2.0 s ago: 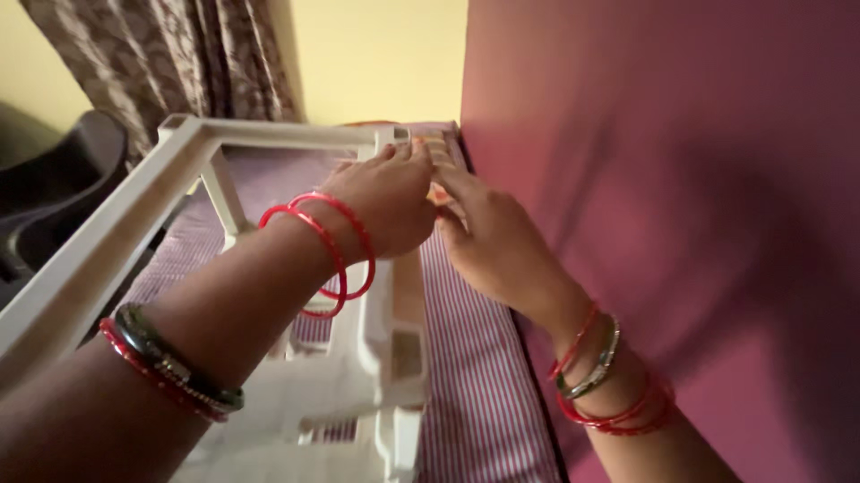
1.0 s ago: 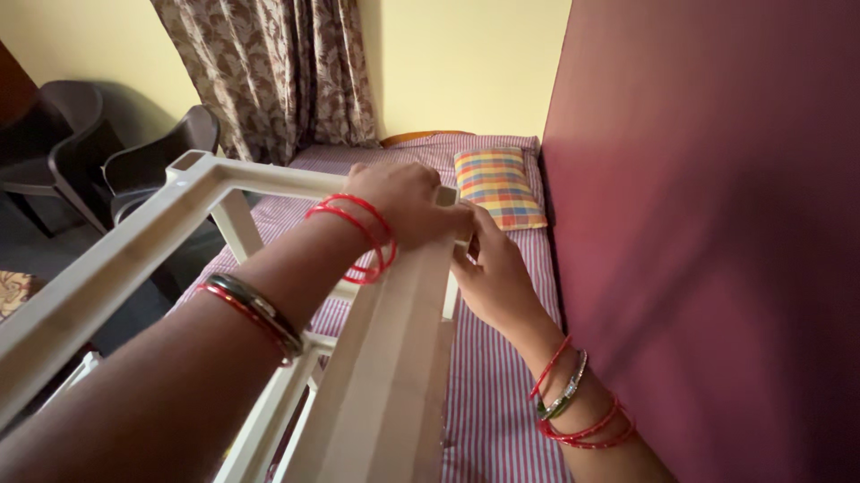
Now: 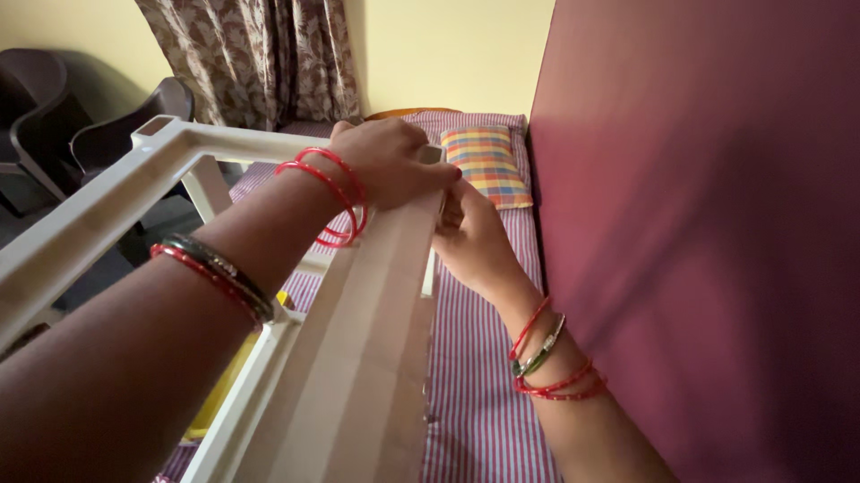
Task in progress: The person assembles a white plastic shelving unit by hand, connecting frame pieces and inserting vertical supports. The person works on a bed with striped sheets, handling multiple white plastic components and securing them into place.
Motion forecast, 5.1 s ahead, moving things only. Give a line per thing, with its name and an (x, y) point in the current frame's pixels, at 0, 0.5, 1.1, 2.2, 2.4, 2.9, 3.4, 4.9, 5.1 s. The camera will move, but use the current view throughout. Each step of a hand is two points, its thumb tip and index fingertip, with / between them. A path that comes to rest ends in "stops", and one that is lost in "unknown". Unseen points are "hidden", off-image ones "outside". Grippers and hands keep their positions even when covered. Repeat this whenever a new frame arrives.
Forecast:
white plastic shelving frame: (262, 322) (265, 333) (265, 334) (274, 343) (277, 345) (276, 347) (270, 340) (300, 357) (300, 357)
left hand: (453, 186)/(425, 182) (456, 185)/(411, 185) (457, 175)/(419, 172) (453, 167)/(421, 165) (456, 167)/(423, 165) (458, 173)/(423, 164) (455, 174)/(431, 157) (440, 120)/(419, 98) (421, 118)/(412, 91)
right hand: (413, 222)/(418, 186) (419, 226)/(419, 194) (419, 225)/(418, 190) (422, 211)/(418, 188) (429, 208)/(423, 187) (426, 206)/(425, 170) (424, 208)/(421, 186) (435, 145)/(446, 107) (422, 150)/(423, 96)

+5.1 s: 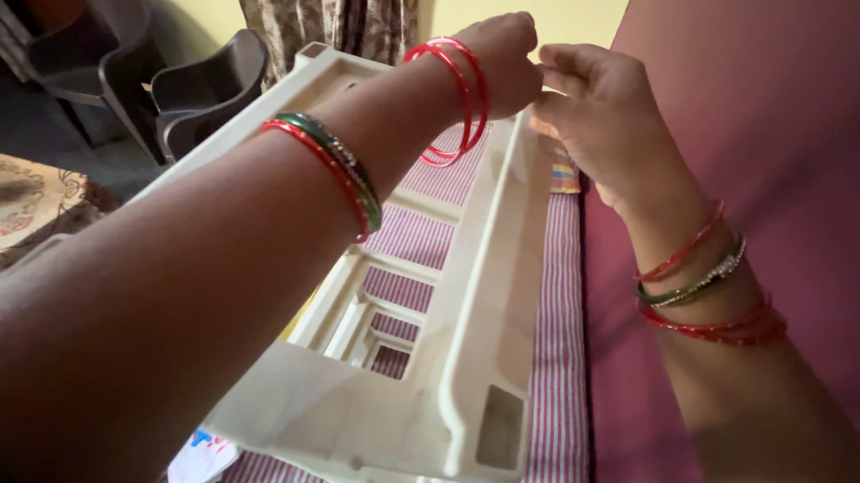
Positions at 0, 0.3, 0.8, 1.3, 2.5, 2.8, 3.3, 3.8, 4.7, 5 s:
white plastic shelving frame: (383, 282) (383, 282) (383, 282) (383, 282) (518, 219) (520, 217) (526, 218) (530, 219) (539, 225) (536, 230)
left hand: (531, 77)/(524, 50) (511, 89)/(499, 78) (489, 112)/(483, 104) (468, 99)/(481, 73) (484, 140)/(488, 94) (507, 138)/(490, 97) (502, 139)/(491, 101) (490, 141)/(484, 99) (490, 155)/(489, 117) (489, 154)/(490, 121)
right hand: (537, 105)/(545, 53) (527, 94)/(525, 41) (503, 112)/(495, 55) (487, 103)/(489, 63) (469, 109)/(492, 96) (472, 113)/(492, 91) (474, 113)/(493, 97) (478, 111)/(493, 101) (478, 110)/(494, 107) (475, 112)/(488, 108)

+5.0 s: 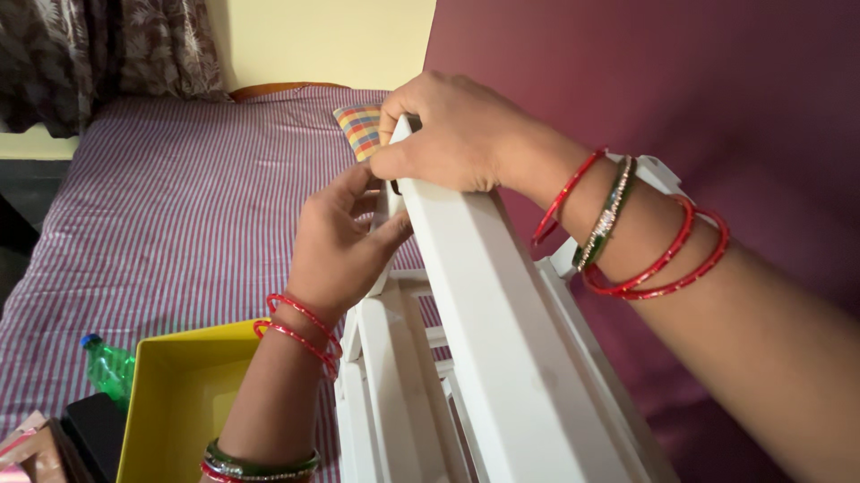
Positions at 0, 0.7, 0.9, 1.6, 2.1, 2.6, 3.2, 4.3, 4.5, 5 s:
white plastic shelving frame: (517, 329) (508, 338) (510, 341) (428, 379) stops
left hand: (414, 215)/(400, 168) (405, 217)/(398, 178) (404, 215)/(398, 185) (372, 184)/(382, 122) (426, 265)/(410, 164) (384, 289)/(344, 190) (311, 230)/(228, 153) outside outside outside
right hand: (386, 172)/(397, 155) (372, 169)/(388, 120) (370, 164)/(387, 134) (363, 121)/(373, 92) (432, 207)/(410, 129) (422, 290)/(409, 195) (365, 278)/(386, 241) outside outside outside

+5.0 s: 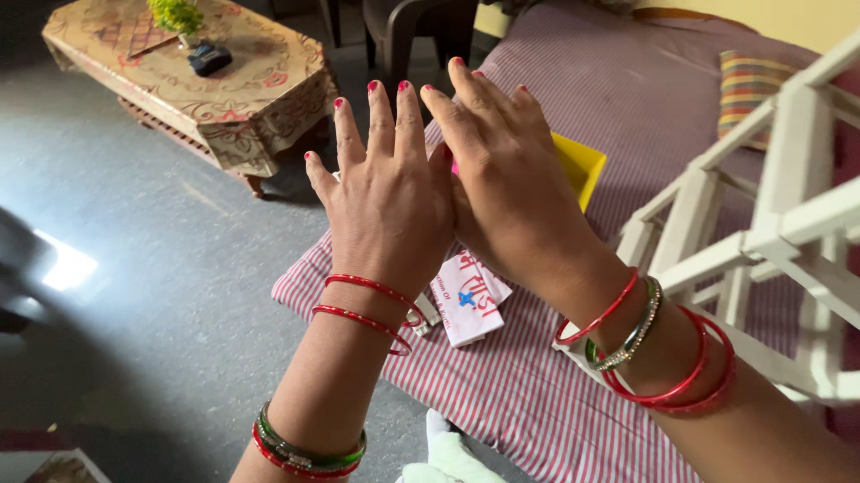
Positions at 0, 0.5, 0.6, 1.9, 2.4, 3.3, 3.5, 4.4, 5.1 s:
white plastic support post: (418, 314) (418, 314) (418, 314) (418, 314) (418, 314) (415, 338) (415, 339) (351, 375) (301, 465)
left hand: (445, 156)/(399, 88) (421, 186)/(374, 126) (415, 194)/(369, 132) (387, 329)/(377, 276) (395, 348)/(403, 310) (401, 348)/(398, 324) (403, 351)/(396, 326) (375, 337)/(359, 314) (391, 346)/(382, 294)
right hand: (445, 164)/(430, 86) (429, 188)/(409, 122) (420, 194)/(402, 128) (388, 323)/(407, 276) (411, 340)/(419, 306) (409, 350)/(408, 321) (409, 352)/(409, 321) (359, 364)/(370, 317) (379, 376)/(403, 355)

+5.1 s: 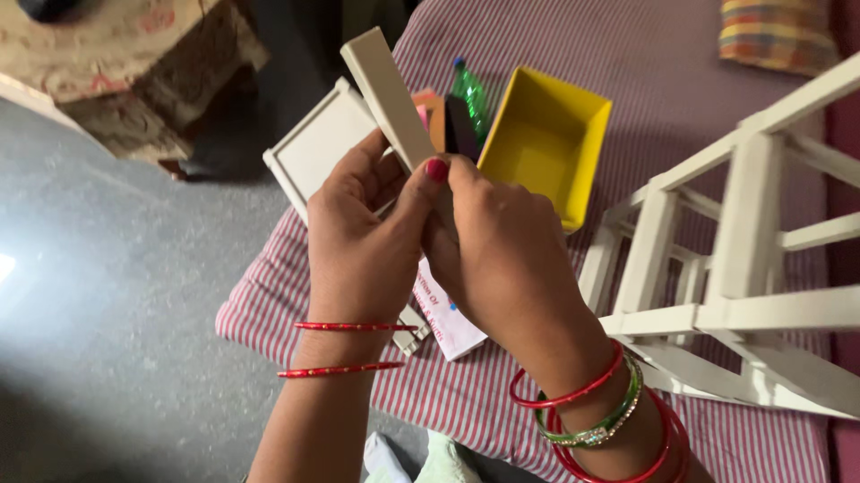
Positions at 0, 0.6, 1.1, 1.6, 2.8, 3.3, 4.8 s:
left hand: (434, 166)/(416, 122) (634, 101)/outside outside outside outside outside outside
right hand: (420, 204)/(442, 189) (571, 162)/(605, 133) outside outside outside outside outside

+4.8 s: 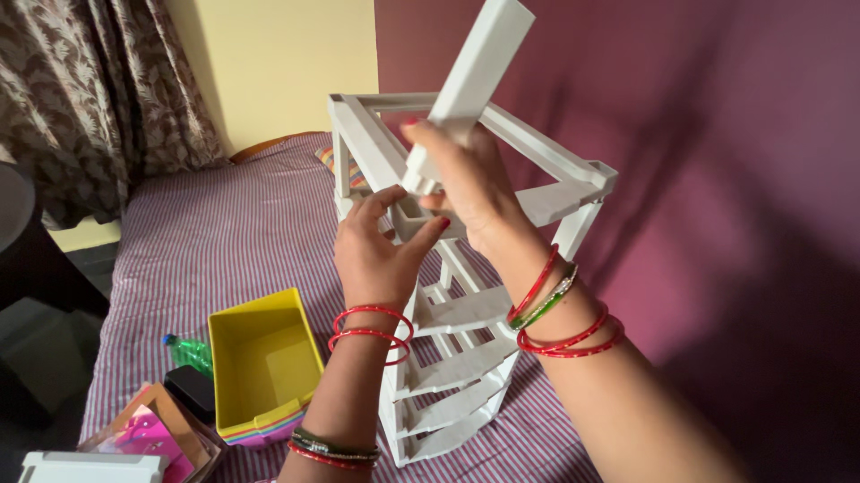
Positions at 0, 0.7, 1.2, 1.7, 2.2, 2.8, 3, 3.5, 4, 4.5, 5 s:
white plastic support post: (464, 97) (433, 113) (419, 112) (432, 108) (418, 117) (405, 121) (408, 121) (405, 108) (420, 114) (437, 117) (425, 109)
left hand: (442, 222)/(401, 193) (438, 227)/(401, 194) (436, 229)/(399, 196) (430, 225)/(391, 192) (424, 225)/(384, 191) (423, 225)/(383, 193) (421, 225)/(381, 194) (421, 220)/(373, 188) (408, 212)/(377, 184) (420, 231)/(378, 186) (422, 231)/(381, 189)
right hand: (412, 134)/(409, 146) (404, 177)/(421, 168) (405, 185)/(420, 185) (401, 178)/(414, 184) (390, 182)/(409, 181) (390, 183)/(411, 176) (388, 184)/(415, 181) (385, 160)/(396, 165) (393, 174)/(383, 186) (393, 181)/(401, 186) (389, 173)/(409, 169)

